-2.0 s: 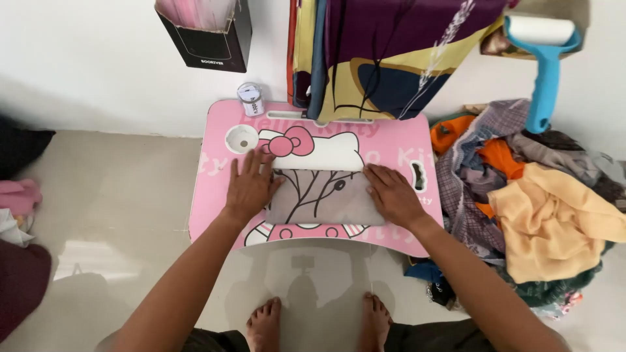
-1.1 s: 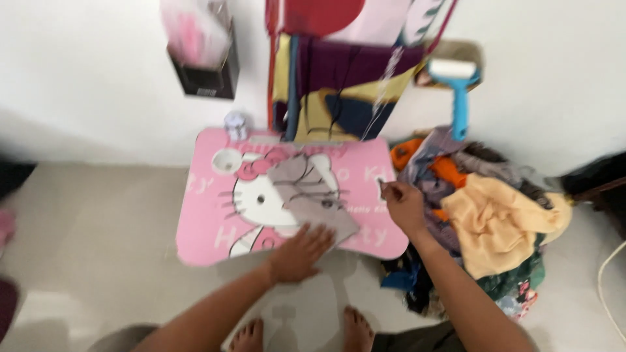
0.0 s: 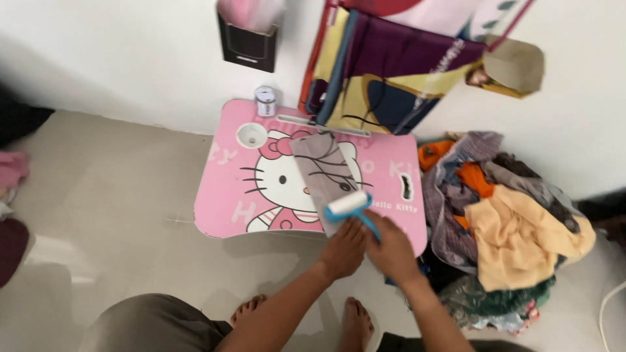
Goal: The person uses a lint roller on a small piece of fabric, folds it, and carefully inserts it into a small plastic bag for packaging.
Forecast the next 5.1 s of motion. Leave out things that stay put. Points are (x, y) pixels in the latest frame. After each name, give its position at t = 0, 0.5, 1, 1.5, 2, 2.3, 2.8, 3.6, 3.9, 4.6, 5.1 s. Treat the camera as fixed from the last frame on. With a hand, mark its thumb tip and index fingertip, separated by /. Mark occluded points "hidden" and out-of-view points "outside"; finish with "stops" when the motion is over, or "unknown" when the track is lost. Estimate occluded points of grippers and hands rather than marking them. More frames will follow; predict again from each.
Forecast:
blue lint roller: (355, 213) (316, 150) (327, 192) (366, 223) (340, 159) (330, 139) (324, 168) (351, 235) (359, 237) (342, 155) (319, 160)
left hand: (362, 256)/(366, 230) (362, 257)/(370, 232) (374, 303)/(398, 286) (366, 279)/(373, 257) (357, 262)/(362, 231) (356, 259)/(359, 228) (367, 290)/(386, 275) (304, 252)/(296, 248) (302, 237)/(302, 233) (305, 270)/(329, 245) (311, 267)/(345, 258)
right hand: (366, 233)/(361, 213) (328, 163)/(324, 149) (343, 208)/(340, 189) (377, 239)/(375, 221) (349, 173)/(347, 158) (340, 153)/(338, 139) (336, 184)/(333, 166) (365, 252)/(357, 235) (374, 255)/(369, 237) (349, 171)/(348, 157) (330, 175)/(327, 162)

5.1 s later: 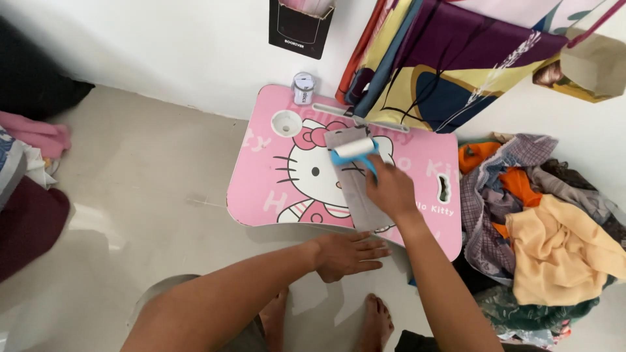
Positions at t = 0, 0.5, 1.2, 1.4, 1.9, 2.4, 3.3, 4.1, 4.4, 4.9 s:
grey patterned fabric: (356, 180) (356, 180) (356, 180) (356, 180) (362, 189) (357, 212) (363, 195) (366, 192) stops
blue lint roller: (361, 157) (396, 233) outside (624, 84) (609, 94) stops
left hand: (341, 267)/(378, 262) (343, 263)/(364, 255) (358, 242)/(391, 216) (363, 235)/(391, 213) (356, 246)/(378, 228) (340, 272)/(364, 261) (375, 175)/(357, 169) (364, 201)/(347, 182) (360, 203)/(344, 202) (358, 206)/(345, 212)
right hand: (370, 174)/(368, 159) (409, 259)/(407, 238) (623, 139)/outside (614, 111)/outside (546, 146)/(595, 123) (380, 250)/(369, 225) (390, 196)/(392, 208) (392, 193)/(392, 201) stops

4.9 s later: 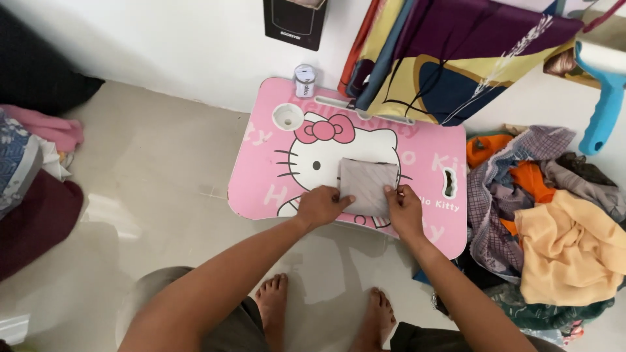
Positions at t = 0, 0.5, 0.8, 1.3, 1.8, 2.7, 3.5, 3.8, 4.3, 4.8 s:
grey patterned fabric: (368, 187) (367, 186) (366, 186) (366, 186) (364, 189) (361, 192) (384, 148) (374, 163) (371, 170) (367, 175)
left hand: (352, 199)/(339, 206) (352, 199)/(341, 202) (348, 196)/(339, 206) (349, 197)/(342, 211) (348, 197)/(346, 177) (338, 178)/(335, 150) (360, 157)/(379, 136) (371, 217)/(389, 189) (358, 209)/(365, 190) (364, 195)/(361, 167)
right hand: (388, 187)/(387, 195) (388, 184)/(389, 190) (386, 185)/(388, 190) (383, 186)/(394, 188) (384, 187)/(392, 163) (372, 184)/(372, 162) (392, 157)/(392, 128) (401, 186)/(411, 153) (387, 170)/(400, 149) (364, 190)/(376, 165)

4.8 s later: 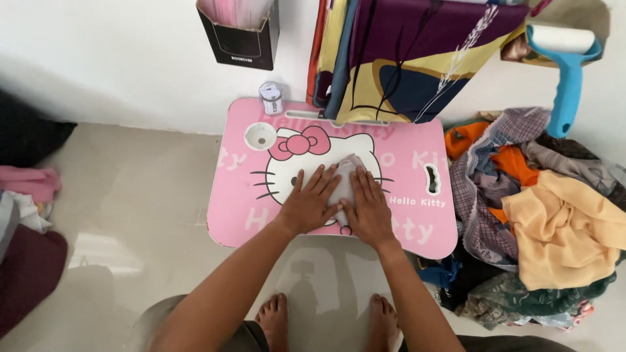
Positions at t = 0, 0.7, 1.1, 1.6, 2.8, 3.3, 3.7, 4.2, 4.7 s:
blue lint roller: (569, 63) (569, 63) (569, 63) (569, 63) (348, 188) (370, 200) (372, 178) (342, 189) (369, 192)
left hand: (342, 206)/(338, 178) (343, 206)/(333, 186) (341, 204)/(330, 187) (335, 202)/(335, 188) (350, 271)/(352, 225) (350, 270)/(362, 220) (349, 274)/(361, 224) (348, 268)/(349, 228) (345, 270)/(356, 220)
right hand: (344, 201)/(352, 174) (356, 198)/(368, 171) (370, 202)/(376, 201) (379, 203)/(389, 190) (343, 208)/(349, 191) (371, 225)/(377, 206) (371, 199)/(375, 184) (341, 211)/(346, 194) (371, 215)/(375, 198)

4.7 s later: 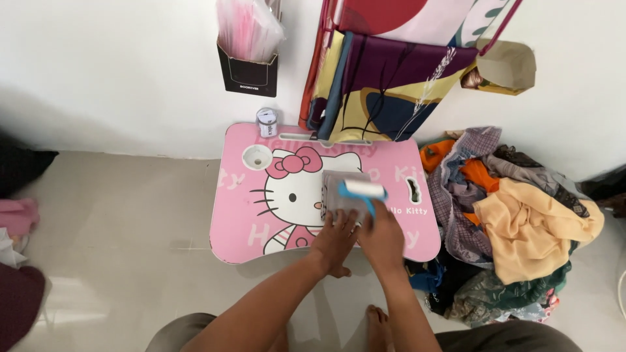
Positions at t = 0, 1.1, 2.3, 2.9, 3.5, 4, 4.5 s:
grey patterned fabric: (342, 196) (361, 193) stops
blue lint roller: (365, 198) (534, 94) (531, 83) stops
left hand: (347, 274)/(353, 227) (337, 250)/(349, 224) (319, 203)/(315, 198) (260, 117)/(258, 118) (268, 111)/(267, 115) (266, 110)/(266, 114) (263, 114)/(265, 113)
right hand: (369, 218)/(371, 203) (520, 124)/(541, 106) (411, 210)/(401, 208) (374, 199)/(365, 183) (375, 198)/(363, 183) (375, 199)/(363, 184) (378, 192)/(368, 180)

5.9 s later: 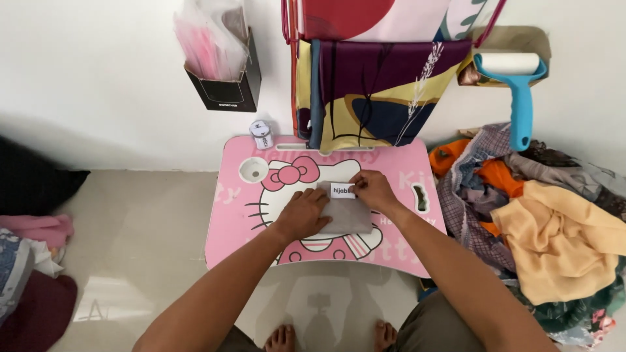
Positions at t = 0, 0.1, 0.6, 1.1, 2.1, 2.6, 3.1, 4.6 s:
clear plastic bag: hidden hidden hidden hidden (238, 26) outside (345, 159) (310, 209)
left hand: (328, 219)/(327, 201) (328, 218)/(330, 197) (328, 219)/(330, 199) (317, 191)/(317, 172) (230, 2)/(223, 1) outside (291, 124)/(284, 114) (260, 192)/(261, 184)
right hand: (351, 190)/(350, 184) (351, 191)/(349, 185) (350, 194)/(349, 186) (366, 182)/(363, 169) (363, 181)/(357, 166) (371, 183)/(362, 168) (402, 138)/(350, 140) (358, 196)/(358, 190)

